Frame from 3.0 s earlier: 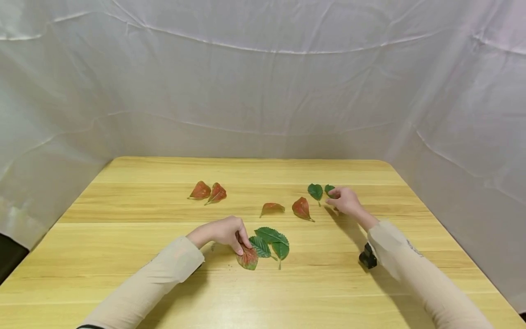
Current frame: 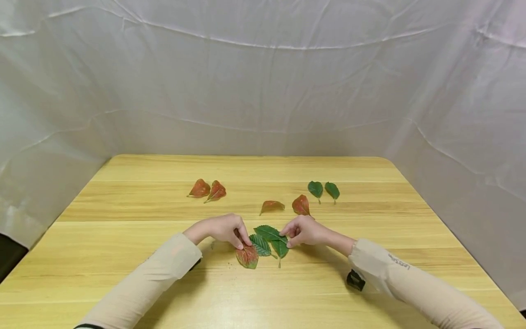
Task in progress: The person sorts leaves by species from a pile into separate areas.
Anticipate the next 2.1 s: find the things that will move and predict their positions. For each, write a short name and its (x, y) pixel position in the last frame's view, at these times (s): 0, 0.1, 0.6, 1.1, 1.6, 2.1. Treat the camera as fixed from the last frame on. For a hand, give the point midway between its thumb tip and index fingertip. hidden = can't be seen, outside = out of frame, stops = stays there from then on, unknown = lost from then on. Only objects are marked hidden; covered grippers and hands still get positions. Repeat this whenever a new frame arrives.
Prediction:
left hand: (248, 247) (248, 247) (250, 243) (257, 232) (275, 209) (285, 196)

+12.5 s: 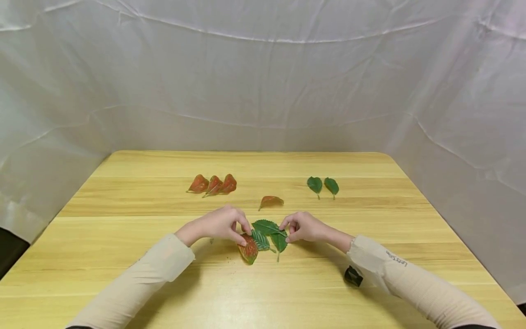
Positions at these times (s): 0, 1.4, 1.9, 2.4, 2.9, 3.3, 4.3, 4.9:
long green leaf: (266, 227) (266, 227) (266, 227) (263, 226) (265, 225) (264, 224) (286, 214) (302, 206)
right hand: (285, 237) (280, 225) (268, 222) (267, 227) (268, 225) (266, 221) (287, 213) (305, 205)

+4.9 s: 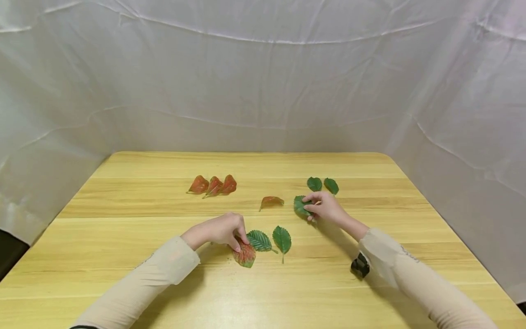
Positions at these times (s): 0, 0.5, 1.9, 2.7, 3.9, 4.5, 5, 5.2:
long green leaf: (302, 207) (320, 195) (343, 181) (344, 183) stops
right hand: (305, 205) (323, 193) (349, 183) (348, 187) (322, 194) (298, 214) (288, 228) (285, 234)

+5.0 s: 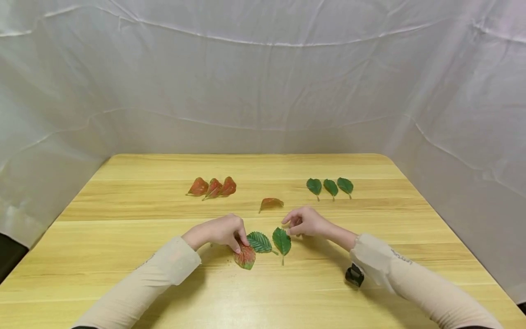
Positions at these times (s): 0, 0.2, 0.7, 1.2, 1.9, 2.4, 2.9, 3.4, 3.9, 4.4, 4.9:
red leaf with green tip: (245, 258) (245, 257) (244, 255) (246, 250) (239, 232) (227, 221) (209, 207) (193, 201) (182, 198) (178, 203) (180, 203)
green leaf with pale veins: (260, 242) (260, 242) (260, 242) (260, 242) (254, 224) stops
left hand: (246, 250) (246, 250) (245, 247) (244, 246) (243, 232) (230, 221) (213, 208) (196, 200) (185, 197) (181, 201) (181, 201)

